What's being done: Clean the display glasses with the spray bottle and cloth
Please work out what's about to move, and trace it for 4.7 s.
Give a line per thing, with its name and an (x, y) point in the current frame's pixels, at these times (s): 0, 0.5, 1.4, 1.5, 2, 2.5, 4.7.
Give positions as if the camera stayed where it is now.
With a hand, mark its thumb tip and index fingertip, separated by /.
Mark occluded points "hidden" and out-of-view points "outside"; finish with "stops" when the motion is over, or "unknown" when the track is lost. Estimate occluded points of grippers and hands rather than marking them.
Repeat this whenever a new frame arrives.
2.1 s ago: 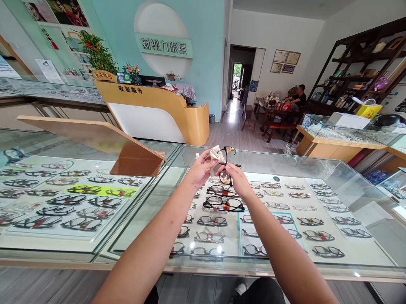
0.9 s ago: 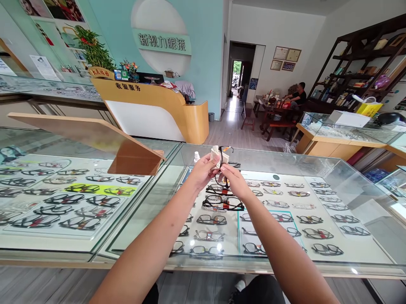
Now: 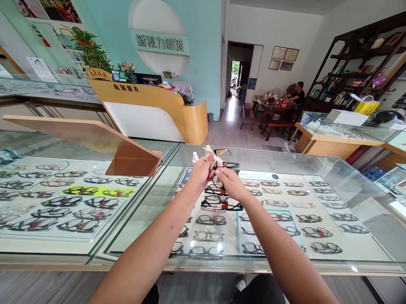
black-framed eyeglasses: (216, 167) (222, 166) (216, 168) (216, 167) (218, 167) (219, 167) (232, 159)
cream cleaning cloth: (212, 155) (217, 155) (209, 155) (208, 155) (210, 155) (211, 155) (225, 168)
left hand: (215, 152)/(214, 163) (223, 159)/(221, 159) (214, 151)/(217, 166) (213, 150)/(216, 165) (216, 152)/(217, 165) (217, 153)/(219, 163) (229, 163)/(231, 171)
right hand: (215, 171)/(210, 180) (221, 164)/(216, 174) (216, 171)/(213, 182) (218, 169)/(214, 180) (216, 169)/(212, 180) (218, 168)/(214, 179) (232, 158)/(224, 163)

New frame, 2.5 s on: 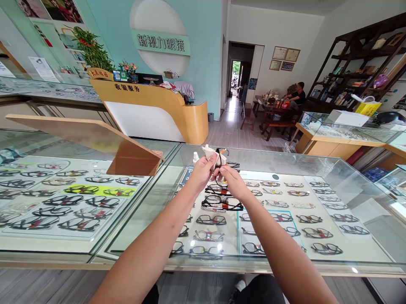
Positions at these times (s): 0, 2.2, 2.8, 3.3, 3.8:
black-framed eyeglasses: (220, 167) (233, 159) (230, 159) (232, 158) (234, 159)
cream cleaning cloth: (212, 155) (226, 168) stops
left hand: (218, 153)/(220, 163) (230, 163)/(232, 171) (233, 166)/(234, 170) (235, 168)/(234, 164) (234, 169)/(236, 165)
right hand: (219, 168)/(215, 179) (232, 158)/(225, 163) (230, 159)/(222, 162) (232, 158)/(223, 157) (235, 158)/(226, 156)

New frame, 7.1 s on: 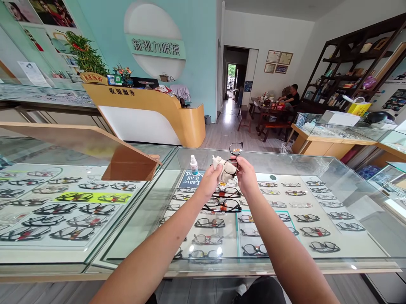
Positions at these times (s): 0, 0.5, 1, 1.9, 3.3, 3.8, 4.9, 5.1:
black-framed eyeglasses: (233, 158) (237, 158) (235, 169) (222, 156) (221, 110) (223, 113) (218, 107) (218, 108)
cream cleaning cloth: (221, 166) (208, 160) (213, 164) (196, 162) hidden hidden hidden hidden
left hand: (225, 163)/(226, 165) (218, 158)/(213, 169) (229, 171)/(221, 151) (216, 159)/(201, 149) (215, 115)/(183, 85) (218, 120)/(192, 100) (211, 118)/(179, 94) (212, 119)/(179, 94)
right hand: (237, 158)/(232, 159) (240, 156)/(236, 160) (236, 166)/(234, 173) (228, 167)/(236, 153) (229, 122)/(246, 103) (234, 123)/(253, 104) (229, 120)/(248, 104) (229, 120)/(248, 104)

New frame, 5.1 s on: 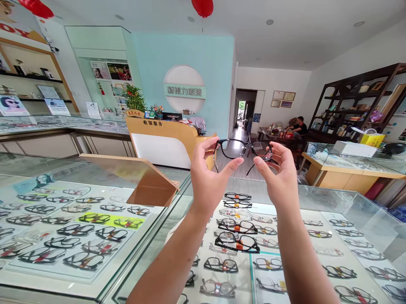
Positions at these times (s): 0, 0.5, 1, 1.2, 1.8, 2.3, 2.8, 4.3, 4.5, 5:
left hand: (243, 158)/(219, 139) (240, 154)/(222, 138) (234, 152)/(217, 138) (234, 152)/(218, 138) (235, 152)/(218, 138) (238, 154)/(219, 140) (239, 154)/(219, 141) (242, 155)/(222, 143) stops
right hand: (255, 158)/(269, 144) (256, 158)/(274, 142) (257, 158)/(269, 141) (257, 158)/(268, 142) (257, 158)/(267, 142) (259, 159)/(267, 143) (261, 159)/(269, 143) (264, 159)/(271, 144) stops

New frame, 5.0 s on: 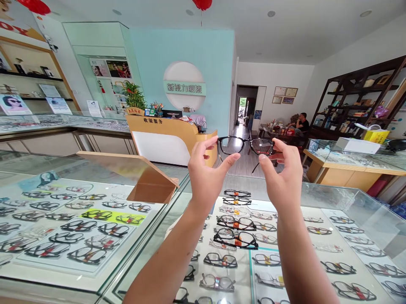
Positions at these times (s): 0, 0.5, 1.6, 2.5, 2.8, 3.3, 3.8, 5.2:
black-framed eyeglasses: (246, 145) (249, 145) (246, 191) (244, 195) (245, 196) (246, 200) (246, 201) (236, 195)
left hand: (240, 153)/(219, 139) (239, 154)/(217, 134) (246, 202)/(226, 183) (242, 200)/(233, 185) (243, 202)/(236, 186) (245, 206)/(237, 183) (242, 202)/(233, 186) (234, 197)/(232, 200)
right hand: (263, 156)/(270, 140) (283, 146)/(279, 138) (269, 185)/(262, 183) (262, 191)/(259, 186) (252, 196)/(250, 195) (249, 201)/(248, 202) (250, 200)/(250, 201) (273, 190)/(276, 204)

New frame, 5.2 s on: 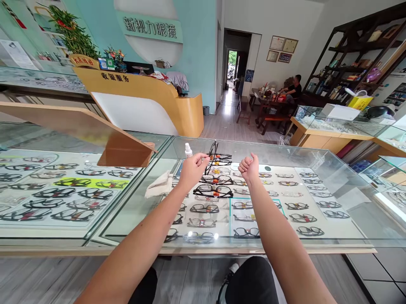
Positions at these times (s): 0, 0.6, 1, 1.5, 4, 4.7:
black-framed eyeglasses: (211, 157) (231, 141) hidden hidden (211, 152) hidden
wooden countertop mirror stand: (89, 133) (89, 133) (89, 133) (89, 133) (88, 100) (259, 98)
left hand: (209, 159)/(208, 161) (226, 143)/(225, 145) (219, 147)/(219, 148) (220, 150)/(218, 149) (113, 143)/(89, 123) (246, 141)/(227, 127)

